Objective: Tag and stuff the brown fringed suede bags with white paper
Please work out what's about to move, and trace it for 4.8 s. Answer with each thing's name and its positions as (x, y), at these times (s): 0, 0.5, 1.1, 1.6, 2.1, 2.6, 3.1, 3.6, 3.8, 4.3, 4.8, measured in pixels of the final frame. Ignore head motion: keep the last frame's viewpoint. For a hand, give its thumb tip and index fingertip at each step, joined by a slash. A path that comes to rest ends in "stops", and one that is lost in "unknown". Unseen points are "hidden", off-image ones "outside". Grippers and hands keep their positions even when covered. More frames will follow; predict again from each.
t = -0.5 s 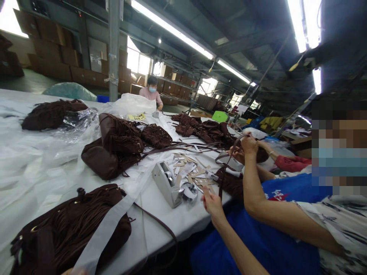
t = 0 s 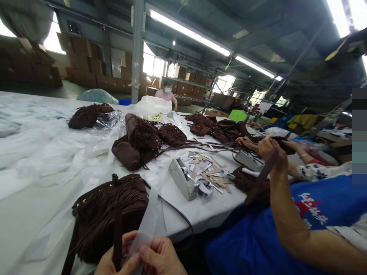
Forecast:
brown fringed suede bag: hidden (110, 217) (107, 209) (106, 207) (108, 215) (108, 211) (108, 212) (109, 212) (110, 211) (104, 214) (94, 220)
long white paper sleeve: (148, 223) (151, 226) (141, 225) (137, 226) (144, 226) (146, 217) (147, 215) (149, 215) (149, 214) (144, 215) (157, 163)
right hand: (141, 245)/(129, 245) (132, 252)/(127, 259) (117, 258)/(115, 260) (121, 247)/(119, 253) (118, 272)/outside outside (133, 234)/(133, 250) (136, 230)/(137, 245) (137, 230)/(138, 245) (123, 240)/(120, 247) (125, 191)/(122, 189)

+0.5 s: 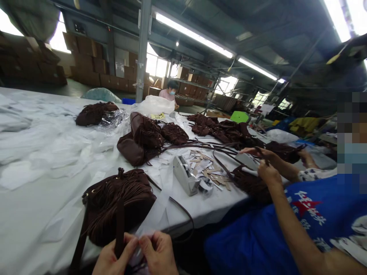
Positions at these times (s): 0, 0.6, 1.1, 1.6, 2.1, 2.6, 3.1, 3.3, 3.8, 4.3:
brown fringed suede bag: (119, 205) (117, 197) (116, 196) (118, 202) (118, 199) (118, 200) (118, 200) (119, 200) (115, 200) (110, 202)
long white paper sleeve: (156, 214) (148, 213) (144, 213) (150, 214) (152, 206) (153, 204) (154, 204) (154, 204) (151, 202) (166, 153)
left hand: (139, 238)/(137, 247) (130, 221)/(132, 232) (124, 219)/(122, 233) (137, 231)/(129, 247) (131, 222)/(123, 243) (115, 240)/(122, 248) (119, 256)/(124, 273) (120, 253)/(125, 271) (130, 221)/(133, 249) (130, 199)/(129, 213)
right hand: (140, 234)/(135, 242) (127, 240)/(124, 242) (130, 230)/(127, 236) (128, 250)/(125, 267) (127, 252)/(120, 260) (141, 220)/(141, 234) (143, 217)/(143, 231) (144, 217)/(144, 231) (133, 222)/(130, 229) (139, 176)/(135, 176)

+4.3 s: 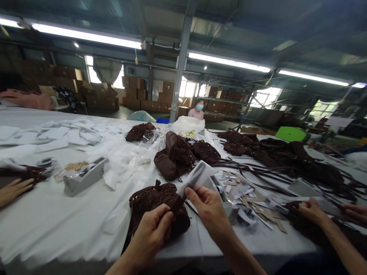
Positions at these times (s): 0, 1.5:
brown fringed suede bag: (158, 210) (173, 227)
left hand: (173, 211)/(171, 225) (230, 88)/(227, 101)

